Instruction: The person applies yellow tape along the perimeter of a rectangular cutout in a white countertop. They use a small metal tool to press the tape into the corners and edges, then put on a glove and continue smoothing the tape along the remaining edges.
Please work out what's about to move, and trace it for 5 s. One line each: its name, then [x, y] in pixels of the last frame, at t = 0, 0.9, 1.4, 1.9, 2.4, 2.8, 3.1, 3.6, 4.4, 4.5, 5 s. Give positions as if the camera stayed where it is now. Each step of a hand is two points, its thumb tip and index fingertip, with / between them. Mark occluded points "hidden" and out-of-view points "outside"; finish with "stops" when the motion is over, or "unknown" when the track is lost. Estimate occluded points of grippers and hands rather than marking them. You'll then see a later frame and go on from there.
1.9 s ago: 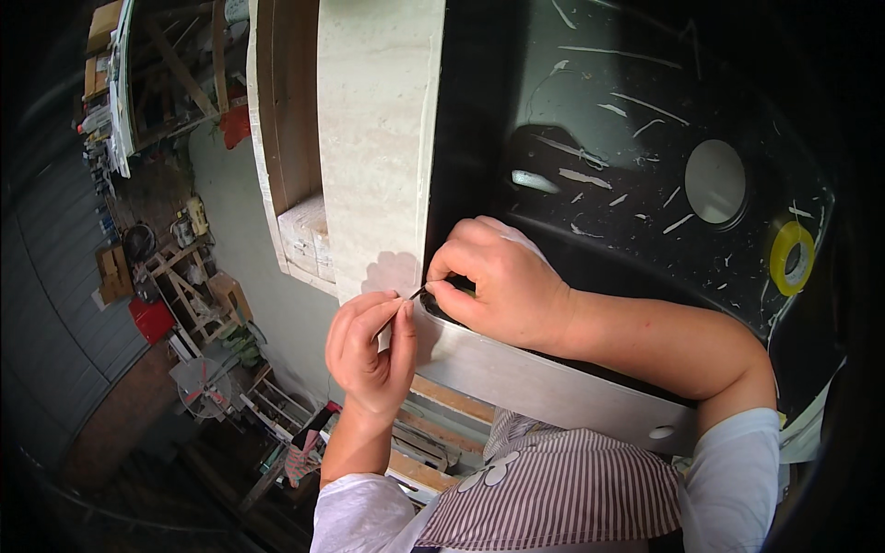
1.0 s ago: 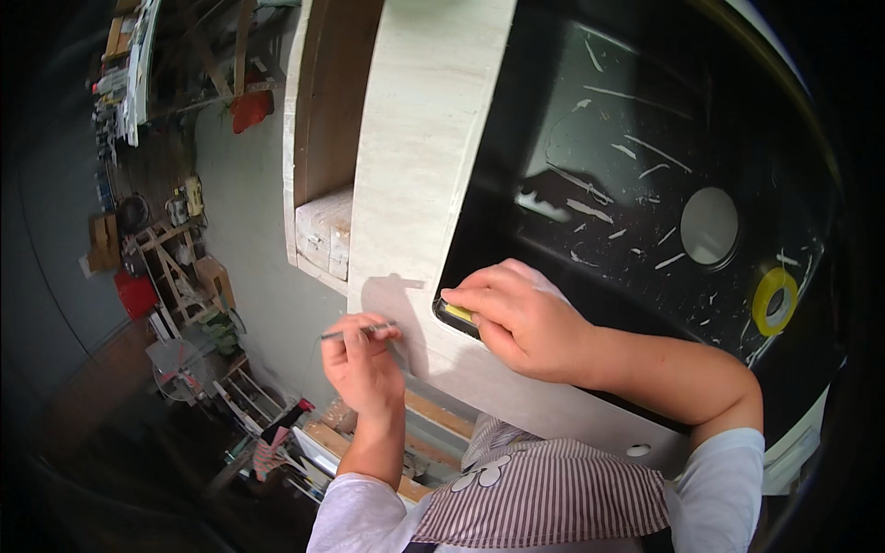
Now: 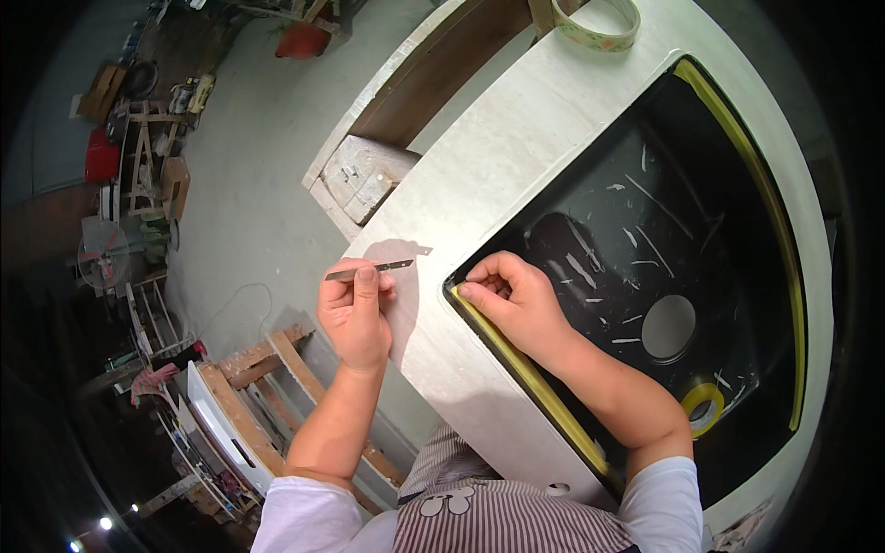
thin metal blade: [371, 270] [376, 268] [377, 268] [385, 253] [414, 215] [434, 197] [435, 196] [409, 217] [542, 361] [539, 365] [635, 253]
clear tape roll: [596, 21] [596, 21] [596, 21] [596, 21] [596, 21] [596, 21] [596, 21] [596, 21] [592, 27] [590, 26] outside
left hand: [364, 269]/[367, 267] [369, 266]/[374, 268] [370, 264]/[374, 268] [377, 250]/[380, 254] [414, 208]/[418, 220] [427, 185]/[427, 207] [421, 178]/[420, 200] [412, 209]/[407, 230] [559, 75]/[565, 20] [562, 74]/[567, 43] outside
right hand: [461, 290]/[469, 283] [452, 285]/[468, 282] [474, 280]/[479, 279] [546, 304]/[550, 303] [477, 487]/[475, 461] [500, 483]/[514, 464] [495, 477]/[503, 478] [520, 484]/[533, 464] [542, 389]/[547, 376] [539, 394]/[544, 382] [624, 283]/[622, 286]

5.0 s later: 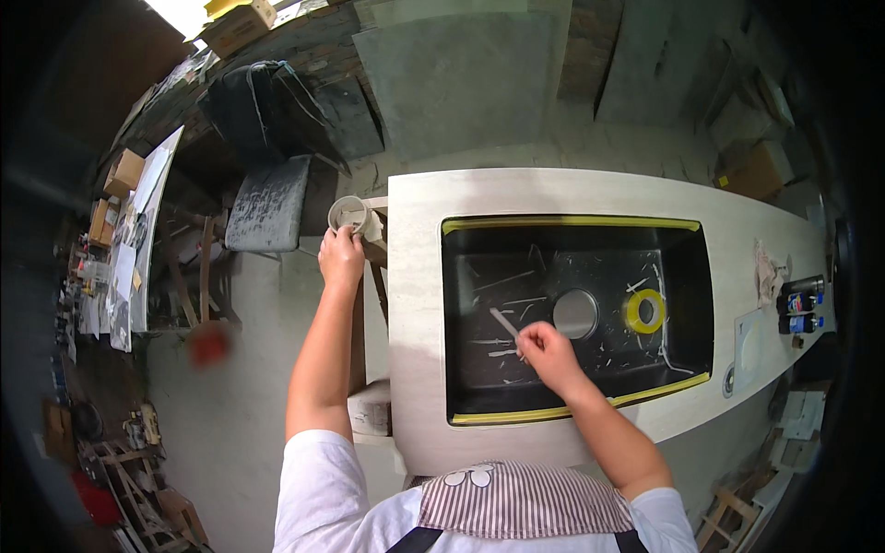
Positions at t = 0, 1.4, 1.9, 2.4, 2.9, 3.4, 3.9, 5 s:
thin metal blade: [505, 324] [435, 230] [432, 245] [434, 259] [435, 280] [436, 306] [438, 331] [439, 386]
left hand: [353, 237]/[346, 230] [425, 226]/[423, 224] [421, 243]/[417, 244] [423, 258]/[417, 260] [423, 278]/[416, 283] [424, 303]/[419, 306] [425, 330]/[421, 334] [426, 387]/[425, 388]
right hand: [514, 340]/[516, 341] [444, 233]/[445, 241] [442, 244]/[446, 250] [443, 259]/[448, 263] [444, 281]/[448, 286] [446, 306]/[450, 311] [448, 332]/[453, 336] [451, 385]/[457, 386]

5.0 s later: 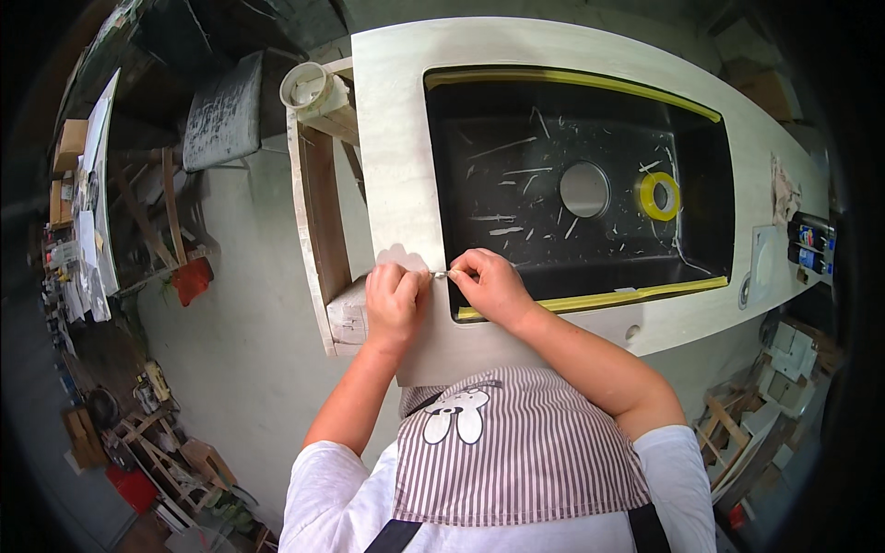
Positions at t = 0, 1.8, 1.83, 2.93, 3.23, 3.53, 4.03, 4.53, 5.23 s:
thin metal blade: [438, 275] [450, 317] [449, 317] [498, 317] [514, 315] [527, 313] [550, 310] [575, 307] [598, 308]
left hand: [423, 277]/[421, 279] [437, 327]/[433, 328] [439, 328]/[434, 329] [494, 330]/[492, 330] [510, 329]/[507, 331] [522, 326]/[520, 327] [544, 322]/[544, 324] [568, 320]/[569, 321] [588, 322]/[583, 318]
right hand: [452, 272]/[459, 273] [463, 311]/[468, 309] [463, 311]/[469, 309] [509, 301]/[510, 298] [527, 299]/[525, 294] [538, 298]/[538, 294] [561, 295]/[561, 291] [586, 292]/[586, 289] [613, 292]/[611, 286]

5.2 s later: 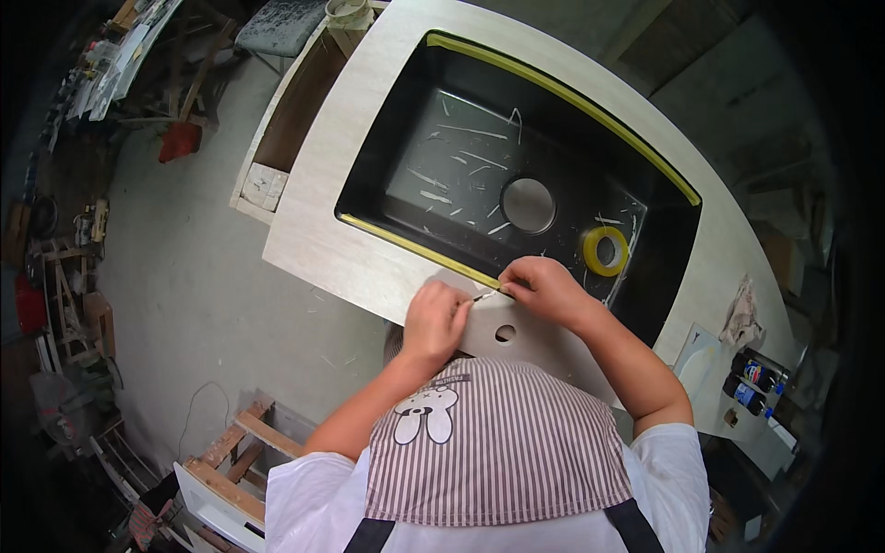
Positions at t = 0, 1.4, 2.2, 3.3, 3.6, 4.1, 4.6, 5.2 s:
thin metal blade: [484, 296] [286, 179] [240, 236] [524, 343] [424, 307] [401, 286] [424, 284] hidden
left hand: [467, 305]/[464, 297] [281, 210]/[283, 205] [249, 250]/[246, 246] [502, 354]/[499, 349] [419, 330]/[414, 327] [381, 295]/[381, 293] [409, 291]/[409, 302] [486, 390]/[486, 381]
right hand: [506, 288]/[507, 283] [417, 320]/[418, 311] [387, 317]/[388, 309] [574, 345]/[571, 333] [583, 366]/[576, 361] [545, 383]/[544, 381] [554, 374]/[552, 381] [501, 392]/[501, 390]

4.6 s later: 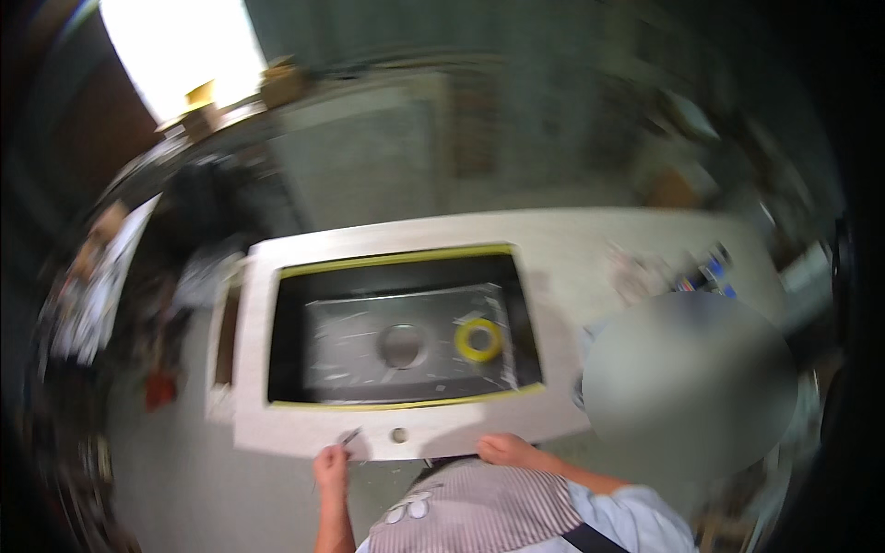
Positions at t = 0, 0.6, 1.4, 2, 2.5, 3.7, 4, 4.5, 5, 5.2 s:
left hand: [339, 446]/[346, 455] [467, 499]/[466, 493] outside outside outside unknown
right hand: [475, 449]/[484, 456] [447, 487]/[451, 485] outside outside outside outside outside outside outside outside

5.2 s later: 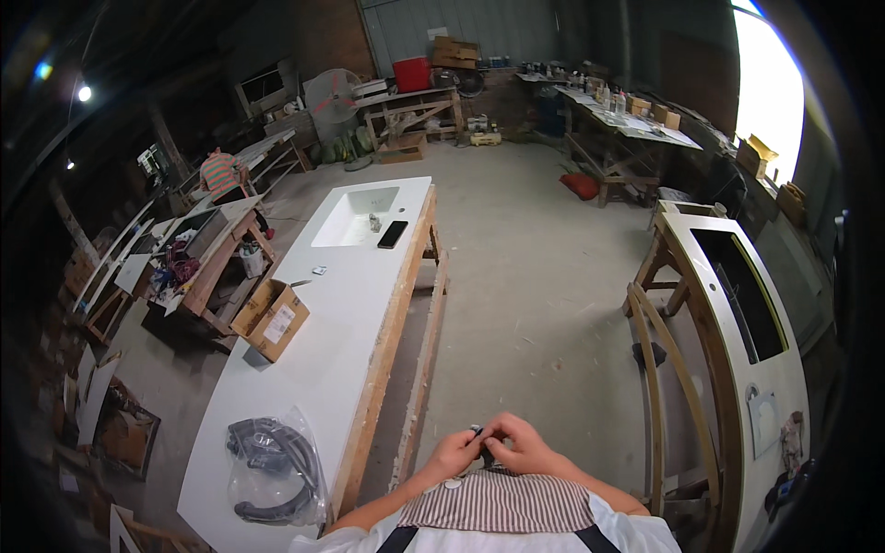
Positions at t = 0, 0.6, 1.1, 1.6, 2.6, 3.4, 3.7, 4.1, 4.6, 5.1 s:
thin metal blade: hidden hidden hidden hidden [701, 266] [701, 266] [701, 266] [691, 278] [721, 275] [722, 273]
grey knit work glove: [483, 445] [483, 398] [500, 396] [559, 385] [654, 359] hidden hidden hidden hidden hidden
left hand: [480, 436]/[477, 448] [490, 448]/[476, 453] [508, 435]/[494, 434] [522, 416]/[516, 413] [625, 398]/[619, 393] [702, 340]/[699, 337] [676, 276]/[669, 281] [672, 282]/[664, 287] [697, 290]/[696, 293] [701, 291]/[702, 285]
right hand: [487, 447]/[484, 434] [494, 409]/[482, 398] [486, 371]/[465, 363] [537, 368]/[534, 337] [585, 368]/[583, 363] [671, 316]/[667, 309] [719, 306]/[716, 306] [729, 322]/[728, 319] [723, 300]/[720, 297] [721, 300]/[721, 302]

